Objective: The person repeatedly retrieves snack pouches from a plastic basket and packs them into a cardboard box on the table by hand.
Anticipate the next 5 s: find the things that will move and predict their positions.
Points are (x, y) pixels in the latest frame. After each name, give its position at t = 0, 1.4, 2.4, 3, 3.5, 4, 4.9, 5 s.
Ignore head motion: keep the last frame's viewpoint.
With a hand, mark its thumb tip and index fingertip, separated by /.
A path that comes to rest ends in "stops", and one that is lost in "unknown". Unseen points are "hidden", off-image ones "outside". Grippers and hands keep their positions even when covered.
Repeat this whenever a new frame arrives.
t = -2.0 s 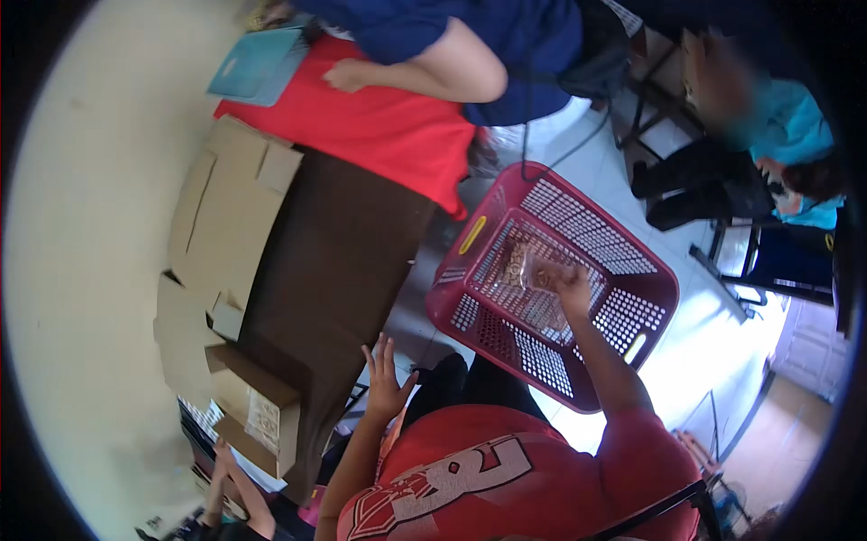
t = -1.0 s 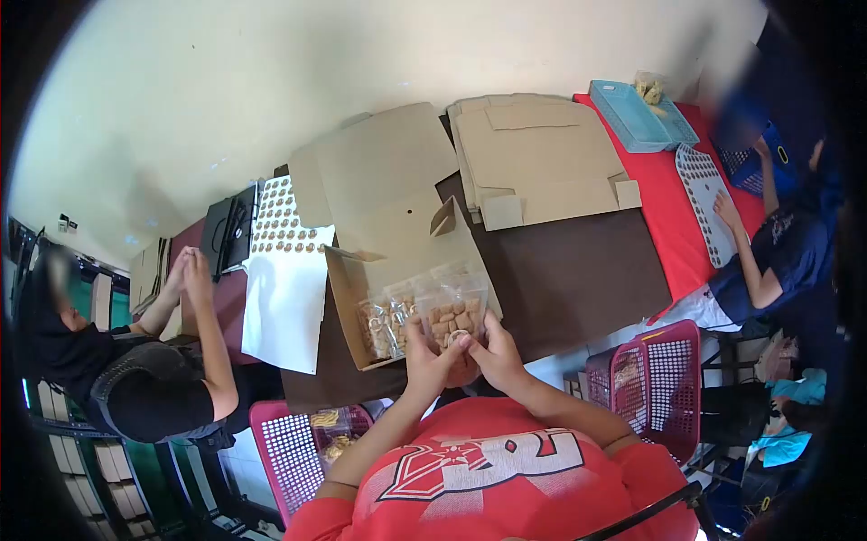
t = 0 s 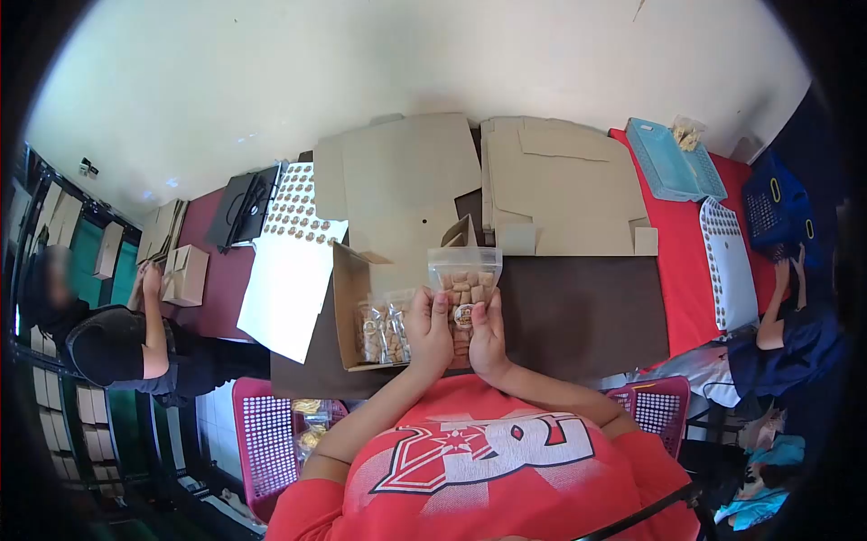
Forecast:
clear zip pouch of brown snacks: (463, 300) (446, 320) (454, 330) (467, 310) (448, 330) (469, 301) (451, 330) (450, 330)
left hand: (439, 293)/(442, 305) (444, 294)/(435, 286) (435, 309)/(442, 310) (466, 329)/(450, 297) (426, 320)/(426, 314) (417, 317)/(406, 296) (443, 309)/(447, 307) (436, 306)/(446, 308)
right hand: (480, 303)/(474, 284) (441, 339)/(463, 290) (466, 311)/(468, 310) (471, 311)/(464, 307) (452, 306)/(464, 300) (482, 282)/(491, 281) (463, 302)/(467, 302) (465, 306)/(467, 309)

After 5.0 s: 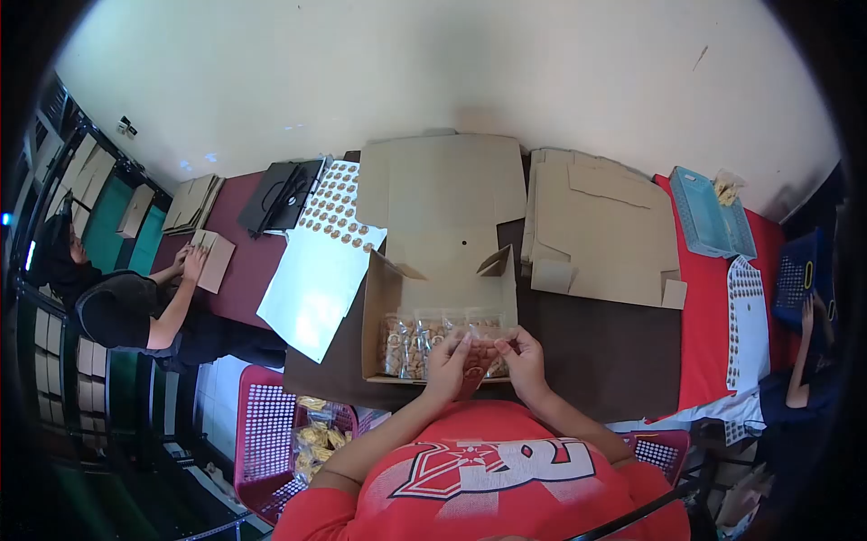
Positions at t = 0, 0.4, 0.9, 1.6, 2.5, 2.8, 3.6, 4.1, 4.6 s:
clear zip pouch of brown snacks: (477, 358) (471, 353) (424, 327) (422, 283) stops
clear zip pouch of brown snacks: hidden hidden hidden hidden (604, 464) (604, 464) (601, 460) (630, 486) (563, 411)
left hand: (472, 338)/(481, 340) (433, 324)/(453, 331) (397, 334)/(393, 325) (368, 370)/(358, 352) (486, 393)/(498, 384) (563, 425)/(577, 416) (566, 442)/(578, 423) (585, 466)/(596, 453) (546, 423)/(556, 396)
right hand: (497, 340)/(499, 343) (500, 332)/(490, 337) (425, 300)/(435, 291) (391, 278)/(392, 264) (509, 428)/(512, 425) (562, 472)/(568, 468) (612, 460)/(622, 455) (639, 495)/(647, 498) (599, 430)/(600, 417)

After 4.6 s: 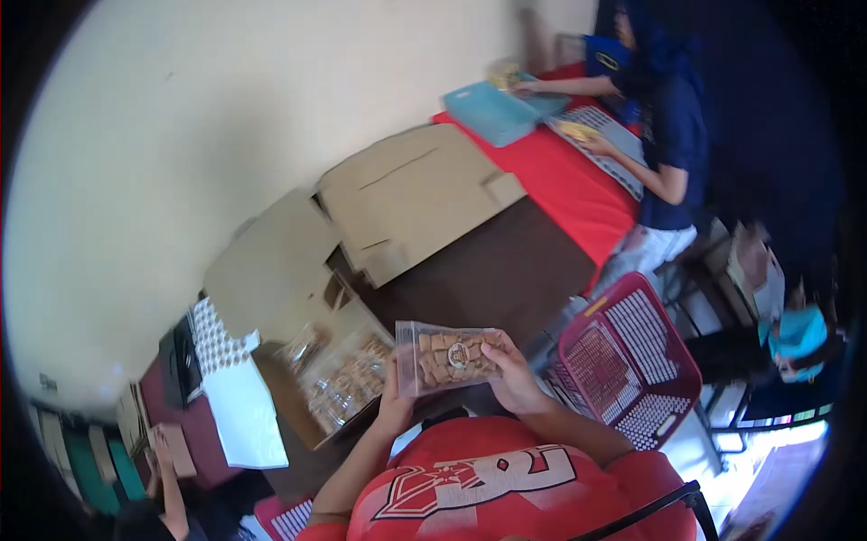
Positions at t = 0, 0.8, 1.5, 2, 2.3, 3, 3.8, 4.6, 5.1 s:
clear zip pouch of brown snacks: (447, 357) (338, 378) (332, 374) (329, 359) (336, 353) (330, 357) (335, 355) (350, 363) (354, 366)
left hand: (417, 378)/(413, 352) (279, 382)/(294, 369) (319, 373)/(299, 369) (317, 364)/(307, 361) (319, 357)/(313, 354) (309, 358)/(302, 354) (312, 355)/(316, 351) (320, 363)/(328, 360) (339, 357)/(334, 355)
right hand: (486, 347)/(481, 336) (356, 390)/(362, 370) (317, 359)/(322, 356) (317, 356)/(327, 346) (330, 343)/(335, 342) (330, 332)/(327, 332) (330, 342)/(327, 340) (342, 374)/(333, 351) (347, 383)/(344, 346)

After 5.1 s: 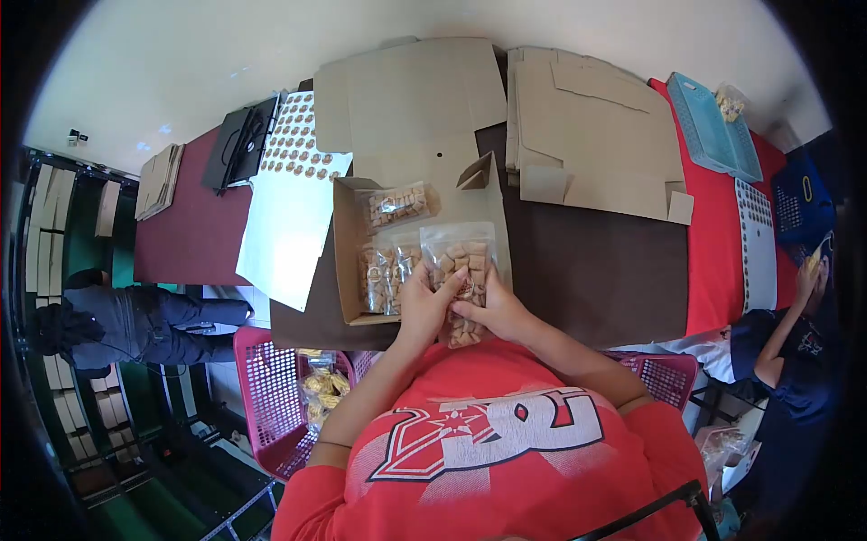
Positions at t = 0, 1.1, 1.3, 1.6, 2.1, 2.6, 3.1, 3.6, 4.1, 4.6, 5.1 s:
clear zip pouch of brown snacks: (461, 279) (466, 276) (460, 282) (469, 296) (484, 309) (499, 274) (490, 282) (472, 287) (370, 278) (443, 285) (437, 279)
left hand: (464, 272)/(454, 260) (463, 277)/(456, 259) (463, 279)/(450, 261) (466, 280)/(461, 275) (444, 269)/(465, 274) (499, 285)/(493, 261) (479, 277)/(479, 275) (460, 272)/(459, 277) (312, 237)/(322, 245) (376, 239)/(400, 241) (380, 252)/(382, 244)
right hand: (453, 305)/(468, 254) (479, 262)/(481, 247) (478, 268)/(481, 262) (482, 276)/(486, 275) (514, 274)/(499, 278) (506, 265)/(496, 250) (493, 262)/(512, 245) (487, 289)/(492, 281) (511, 296)/(506, 284) (481, 284)/(481, 281) (464, 299)/(473, 287)

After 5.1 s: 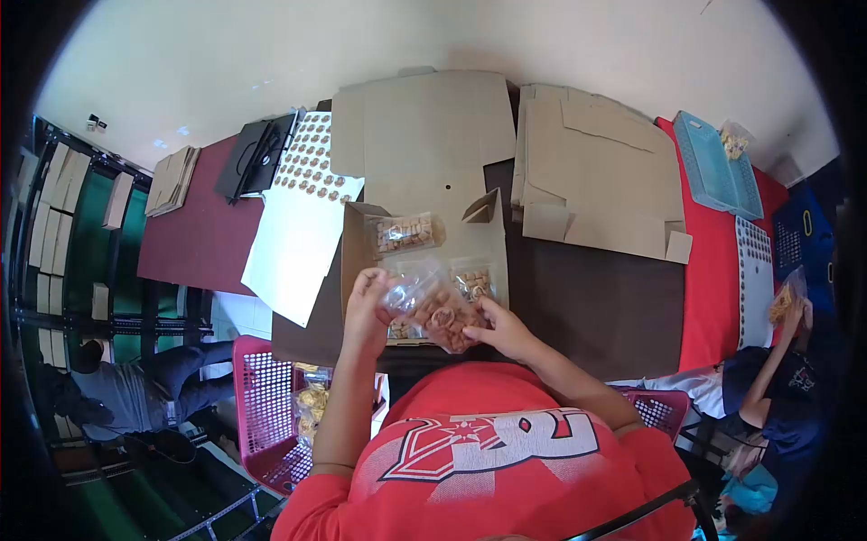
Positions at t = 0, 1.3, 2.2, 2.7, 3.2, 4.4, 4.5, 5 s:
clear zip pouch of brown snacks: (438, 308) (472, 291) (469, 296) (477, 294) (440, 248) (435, 246) (435, 247) (445, 241)
left hand: (385, 278)/(388, 271) (456, 292)/(455, 295) (473, 295)/(459, 291) (440, 292)/(435, 284) (399, 313)/(387, 306) stops
right hand: (461, 328)/(471, 317) (485, 285)/(472, 282) (464, 322)/(470, 282) (472, 311)/(480, 280) (467, 254)/(450, 232) (443, 234)/(434, 230) (443, 235)/(434, 231) (450, 228)/(445, 223)

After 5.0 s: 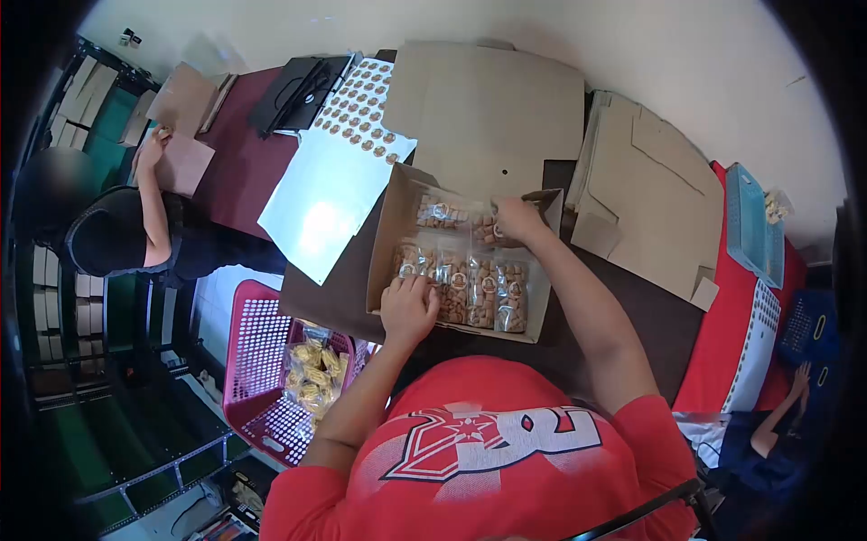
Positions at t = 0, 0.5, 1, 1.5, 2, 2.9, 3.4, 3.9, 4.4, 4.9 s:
clear zip pouch of brown snacks: (493, 229) (492, 221) (496, 226) (494, 217) (498, 226) (497, 227) (504, 223) (519, 234) (519, 234) hidden
left hand: (433, 291)/(427, 285) (434, 291)/(429, 285) (434, 289)/(429, 284) (433, 290)/(428, 284) (435, 289)/(430, 283) (435, 287)/(431, 283) (440, 293)/(434, 289) (448, 320)/(446, 321) (529, 410)/(546, 393) (552, 450)/(571, 438)
right hand: (503, 217)/(498, 210) (505, 215)/(497, 200) (490, 242)/(497, 209) (507, 210)/(508, 205) (506, 222)/(498, 210) (487, 242)/(486, 214) (491, 240)/(492, 211) (505, 426)/(515, 411) (555, 484)/(562, 481) (567, 468)/(584, 466)

